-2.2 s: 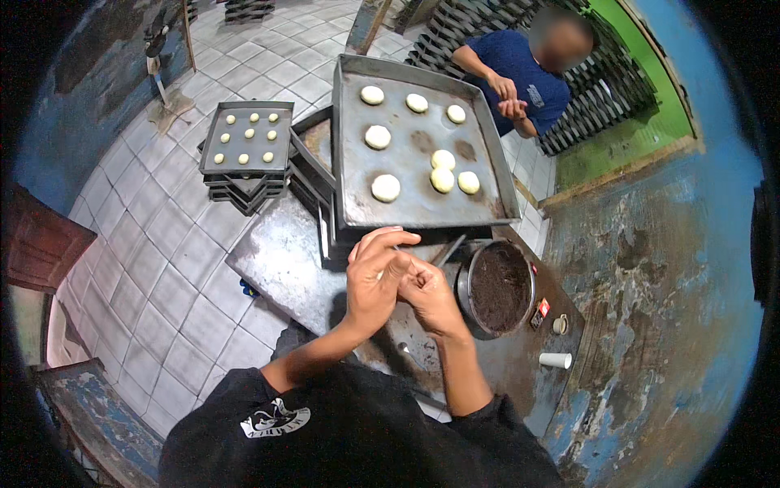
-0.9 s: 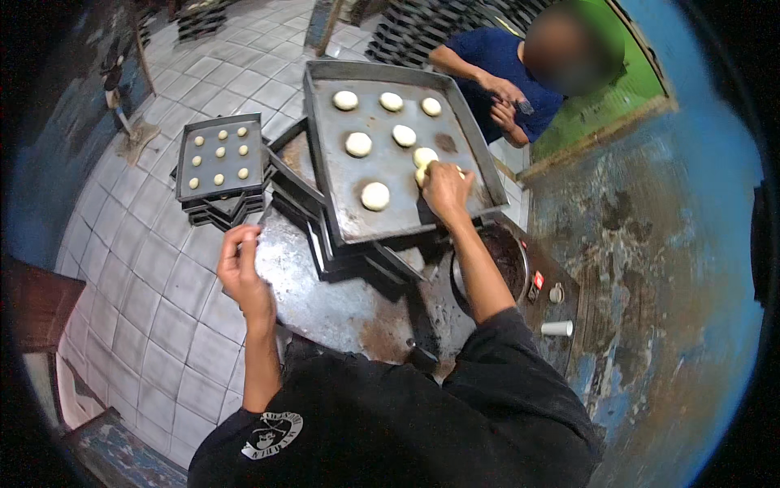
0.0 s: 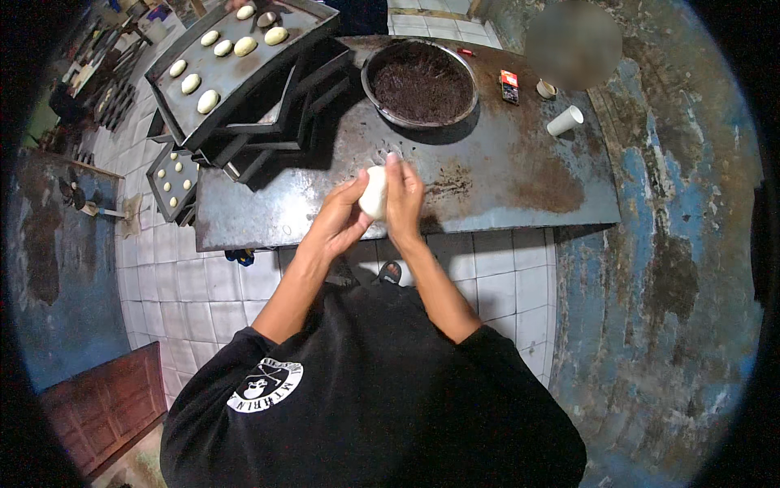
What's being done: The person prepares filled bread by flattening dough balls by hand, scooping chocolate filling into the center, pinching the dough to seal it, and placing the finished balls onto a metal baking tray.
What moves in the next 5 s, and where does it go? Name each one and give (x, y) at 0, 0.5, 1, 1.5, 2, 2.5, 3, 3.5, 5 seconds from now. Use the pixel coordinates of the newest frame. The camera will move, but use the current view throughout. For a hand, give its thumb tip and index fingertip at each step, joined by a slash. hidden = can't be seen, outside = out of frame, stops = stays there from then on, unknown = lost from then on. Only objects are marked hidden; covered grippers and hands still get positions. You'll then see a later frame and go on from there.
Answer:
pale dough ball: (374, 193) (312, 191) (322, 145) (341, 120) (340, 142) (348, 185) (373, 182) (407, 184) hidden
small metal spoon: (356, 204) (376, 209) (397, 102) (388, 109) (374, 191) hidden hidden hidden hidden
left hand: (359, 172)/(379, 174) (298, 202)/(306, 188) (304, 148)/(316, 147) (323, 120)/(335, 118) (310, 140)/(329, 134) (338, 206)/(334, 173) (353, 169)/(363, 159) (390, 168)/(395, 164) (216, 116)/(250, 117)
right hand: (389, 157)/(378, 176) (385, 210)/(384, 201) (395, 103)/(399, 102) (391, 107)/(393, 112) (374, 194)/(373, 193) (348, 201)/(342, 164) (379, 186)/(383, 165) (410, 198)/(424, 174) (236, 130)/(243, 115)

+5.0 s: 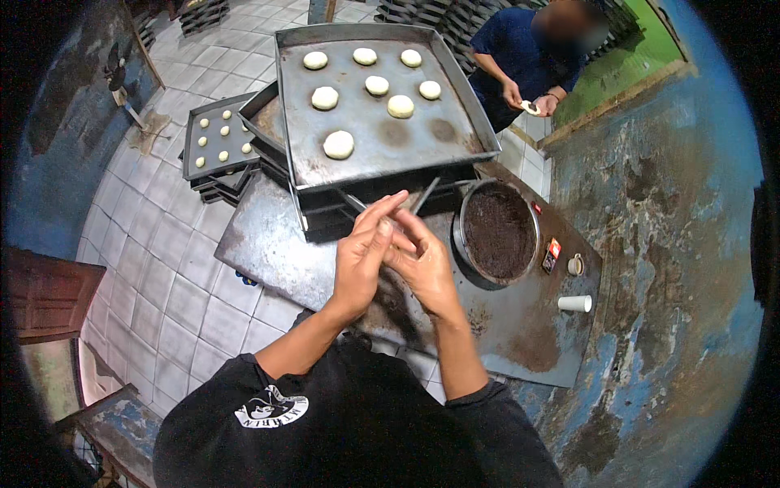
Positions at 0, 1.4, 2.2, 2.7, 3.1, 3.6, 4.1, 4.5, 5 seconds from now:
pale dough ball: (401, 106) (408, 106) (425, 335) (375, 307) (406, 271) (446, 259) (441, 296) (428, 321) (421, 295)
small metal spoon: hidden (372, 306) (404, 305) (412, 304) (476, 239) (476, 261) (417, 310) hidden hidden
left hand: (388, 226)/(411, 244) (255, 184)/(261, 180) (424, 325)/(433, 324) (373, 281)/(377, 288) (396, 236)/(407, 256) (436, 240)/(446, 243) (425, 268)/(445, 275) (411, 321)/(415, 302) (408, 290)/(411, 271)
right hand: (387, 242)/(394, 222) (415, 109)/(422, 106) (446, 311)/(422, 316) (416, 311)/(419, 307) (470, 241)/(474, 239) (474, 265)/(476, 269) (421, 310)/(422, 300) (421, 334)/(435, 304) (424, 314)/(432, 292)

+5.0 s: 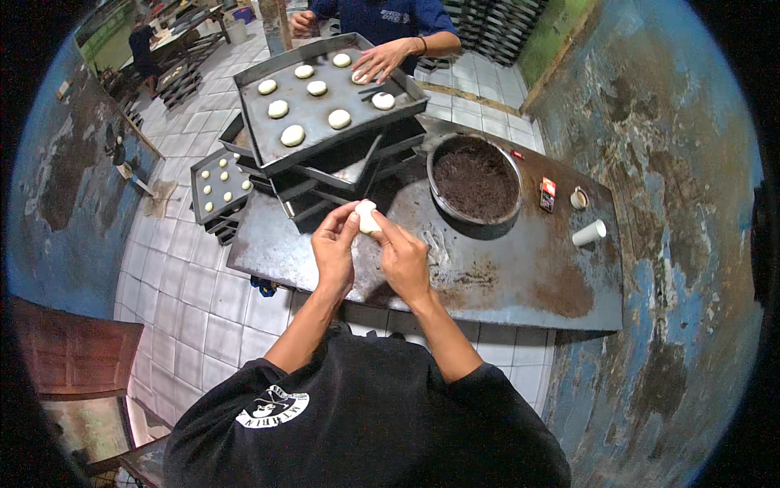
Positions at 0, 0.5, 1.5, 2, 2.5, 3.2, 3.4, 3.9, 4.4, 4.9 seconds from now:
pale dough ball: (367, 216) (345, 199) (409, 239) (363, 242) (324, 158) (332, 152) stops
pale dough ball: hidden hidden (354, 122) (354, 122) (354, 122) (357, 122) (358, 123) (404, 216) (379, 283) (381, 244)
small metal spoon: hidden hidden (406, 274) (406, 274) (406, 274) (406, 274) (406, 274) (405, 274) (404, 273) (452, 204)
left hand: (356, 216)/(358, 203) (341, 189)/(346, 182) (398, 232)/(408, 227) (353, 214)/(367, 227) (264, 189)/(281, 182) (212, 203)/(214, 199) (226, 193)/(230, 190) (405, 210)/(405, 208) (361, 260)/(382, 263) (372, 233)/(380, 232)
right hand: (379, 237)/(376, 211) (351, 208)/(356, 197) (408, 241)/(411, 235) (366, 247)/(367, 236) (323, 175)/(322, 154) (324, 135)/(330, 120) (357, 122)/(363, 117) (422, 195)/(413, 207) (408, 274)/(408, 271) (454, 203)/(458, 203)

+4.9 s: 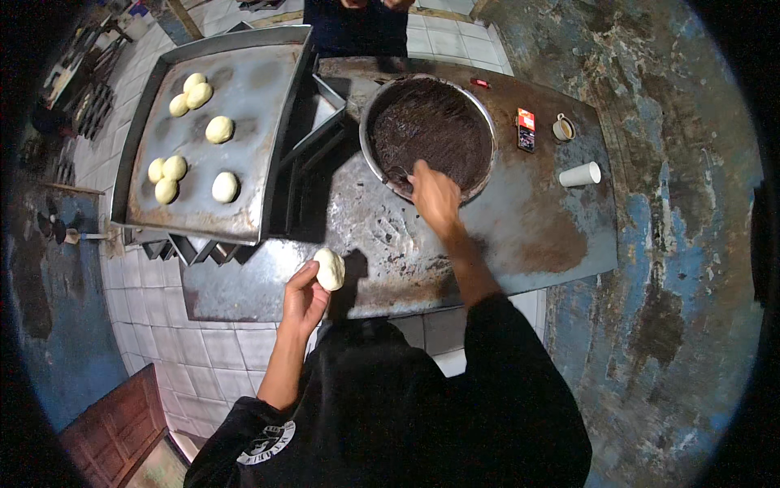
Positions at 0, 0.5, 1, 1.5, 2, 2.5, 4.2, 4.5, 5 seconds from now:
pale dough ball: (328, 270) (341, 223) (341, 267) (334, 323) (304, 346) (223, 324) (328, 355) (279, 322) (232, 131)
small metal spoon: (409, 177) (389, 190) (363, 265) hidden hidden hidden hidden hidden (350, 277)
left hand: (312, 263)/(322, 254) (320, 212)/(338, 204) (298, 259)/(327, 252) (330, 342)/(324, 304) (301, 370)/(288, 320) (208, 332)/(210, 304) (301, 330)/(320, 321) (255, 296)/(280, 294) (155, 260)/(161, 240)
right hand: (411, 180)/(416, 178) (397, 201)/(404, 202) (361, 265)/(362, 257) (342, 340)/(329, 312) (310, 365)/(296, 336) (246, 342)/(232, 312) (329, 358)/(325, 345) (279, 318)/(279, 300) (234, 147)/(234, 118)

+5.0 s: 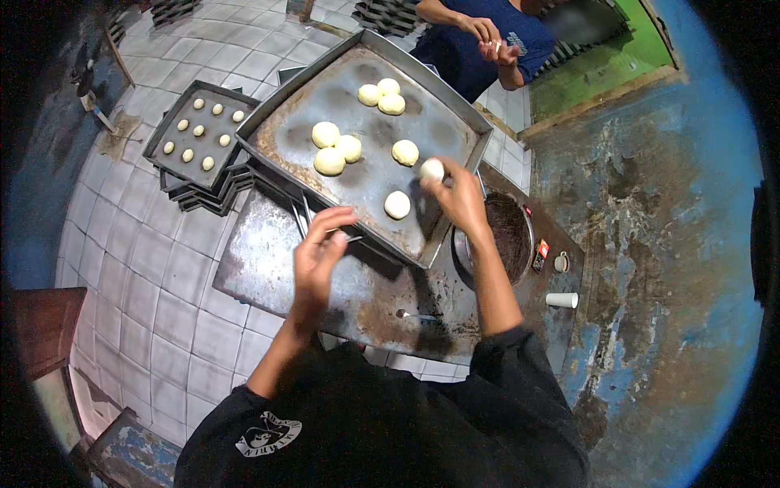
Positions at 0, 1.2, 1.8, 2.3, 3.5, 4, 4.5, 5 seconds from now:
pale dough ball: (405, 152) (438, 204) (432, 349) (397, 325) (459, 314) (444, 339) (472, 343) (486, 356)
small metal spoon: (414, 316) (414, 316) (433, 302) (447, 291) (416, 310) (415, 314) stops
left hand: (343, 236)/(354, 220) (390, 241)/(388, 225) (433, 342)/(441, 337) (385, 296)/(391, 305) (441, 290)/(457, 293) (421, 341)/(426, 322) (461, 334)/(460, 314) (473, 338)/(474, 328)
right hand: (423, 183)/(431, 160) (449, 193)/(439, 192) (444, 317)/(426, 324) (448, 302)/(449, 303) (412, 320)/(412, 313) (437, 353)/(447, 325) (472, 346)/(480, 331) (488, 360)/(491, 349)

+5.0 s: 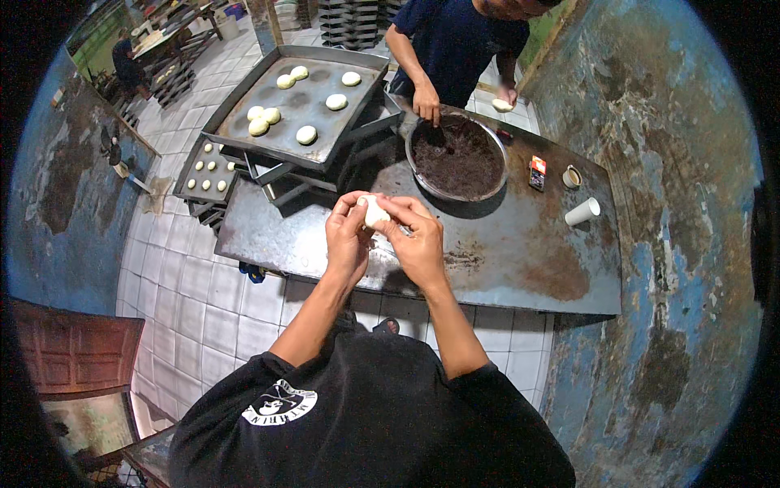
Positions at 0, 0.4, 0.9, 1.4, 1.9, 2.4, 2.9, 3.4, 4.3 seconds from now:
pale dough ball: (374, 212) (395, 228) (366, 209) (297, 157) (283, 107) (291, 103) (297, 99) stops
pale dough ball: (272, 116) (272, 116) (272, 116) (272, 116) (272, 116) (272, 116) (266, 121) (324, 161) (342, 236)
small metal spoon: (377, 245) (377, 245) (377, 245) (377, 245) (377, 245) hidden hidden hidden (404, 223)
left hand: (362, 200)/(367, 195) (383, 209)/(392, 205) (355, 179)/(372, 186) (285, 133)/(305, 146) (234, 135)/(244, 129) (206, 169)/(211, 166) (200, 173)/(207, 170) (318, 155)/(319, 148) (328, 211)/(341, 221)
right hand: (381, 217)/(380, 204) (392, 218)/(396, 210) (370, 196)/(376, 192) (306, 164)/(306, 146) (282, 116)/(286, 106) (298, 88)/(316, 76) (264, 134)/(258, 127) (339, 144)/(327, 153) (410, 236)/(412, 236)

